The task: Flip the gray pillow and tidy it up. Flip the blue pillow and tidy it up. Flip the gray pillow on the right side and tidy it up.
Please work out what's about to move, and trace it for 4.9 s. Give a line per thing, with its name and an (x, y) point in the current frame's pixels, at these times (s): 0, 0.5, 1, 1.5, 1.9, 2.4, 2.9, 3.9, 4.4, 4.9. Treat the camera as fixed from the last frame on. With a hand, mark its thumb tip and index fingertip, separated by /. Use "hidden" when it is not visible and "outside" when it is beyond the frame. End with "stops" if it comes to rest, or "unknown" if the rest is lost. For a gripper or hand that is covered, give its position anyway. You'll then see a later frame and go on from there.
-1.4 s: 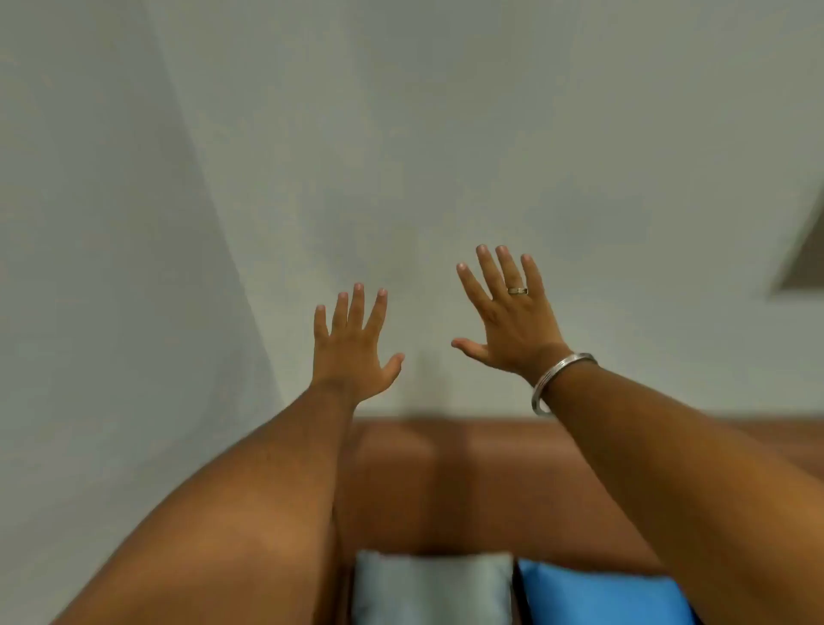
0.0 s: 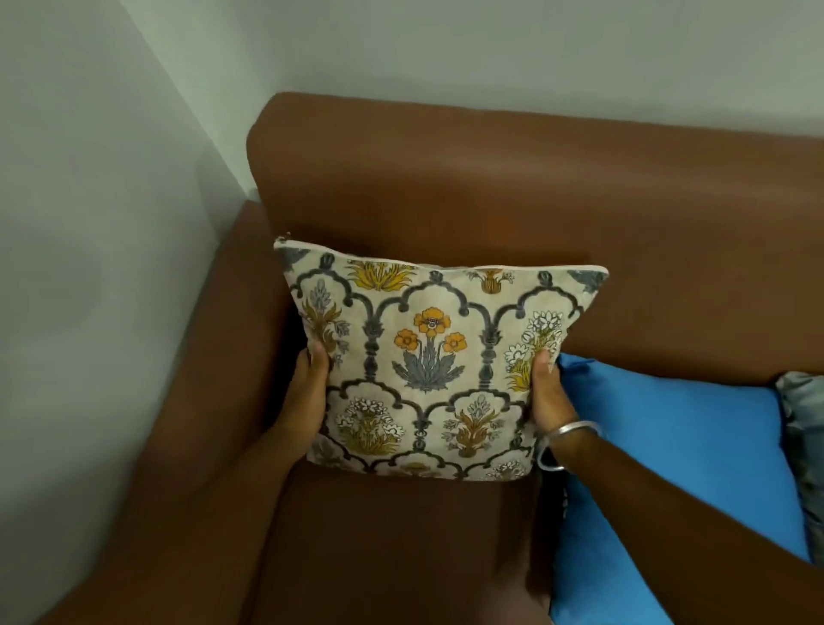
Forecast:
floral pillow with gray back: (431, 367) (429, 392) (425, 387) (348, 377) stops
blue pillow with fan pattern: (682, 477) (682, 477) (682, 477) (682, 477) (720, 514) (711, 408) (700, 402) (795, 413) stops
floral pillow with gray back: (806, 451) (806, 451) (806, 451) (806, 451) (806, 451) hidden hidden outside outside outside
left hand: (319, 336)/(335, 332) (401, 415)/(385, 358) (340, 314)/(308, 261) (620, 494)/(571, 443) (649, 486)/(599, 457) (671, 389)/(589, 368) (695, 439)/(699, 373) outside/(811, 478) outside outside
right hand: (538, 345)/(531, 351) (431, 444)/(423, 396) (525, 341)/(545, 286) (753, 499)/(791, 466) (823, 518)/(774, 501) outside/(774, 370) (705, 461)/(697, 408) outside outside outside

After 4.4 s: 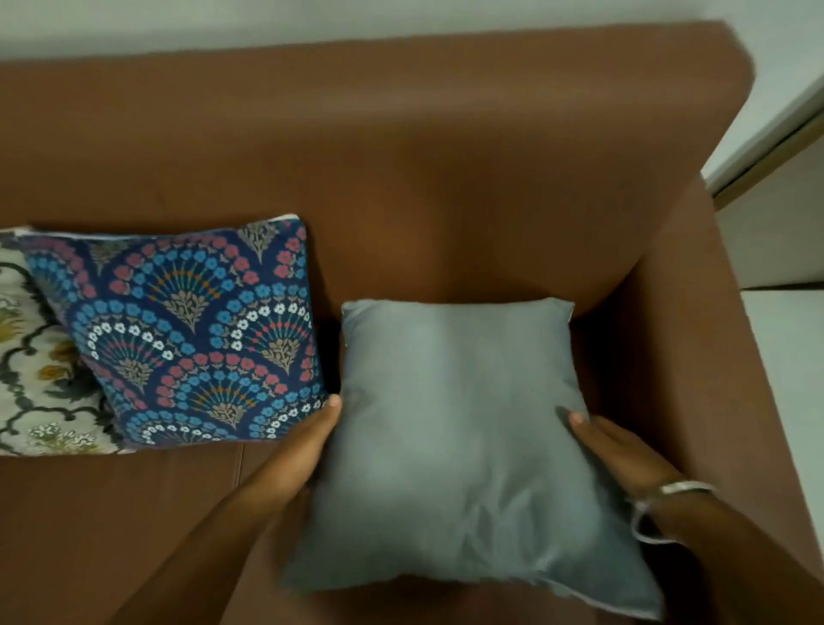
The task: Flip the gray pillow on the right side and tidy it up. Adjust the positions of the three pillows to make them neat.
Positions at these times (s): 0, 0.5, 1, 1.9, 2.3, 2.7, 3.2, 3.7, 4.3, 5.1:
floral pillow with gray back: (45, 367) (45, 367) (45, 367) (45, 367) (45, 367) (45, 367) (45, 367) (45, 367) (124, 333) (109, 307)
blue pillow with fan pattern: (191, 338) (191, 338) (191, 338) (191, 338) (191, 338) (162, 331) (66, 314) outside outside outside
floral pillow with gray back: (461, 445) (461, 318) (461, 320) (501, 300) (514, 296) (514, 296) (514, 296) (514, 296) hidden hidden
left hand: (345, 396)/(368, 408) (350, 305)/(347, 294) (445, 353)/(442, 295) (380, 353)/(418, 339) (372, 365)/(392, 354) (78, 357)/(95, 358) (104, 351)/(141, 345) (96, 389)/(104, 375) outside outside
right hand: (568, 417)/(554, 426) (577, 293)/(556, 290) (472, 373)/(448, 321) (565, 288)/(590, 214) (573, 284)/(661, 202) (260, 329)/(321, 295) (209, 253)/(251, 255) (163, 265)/(213, 212) (3, 304)/(80, 306) outside

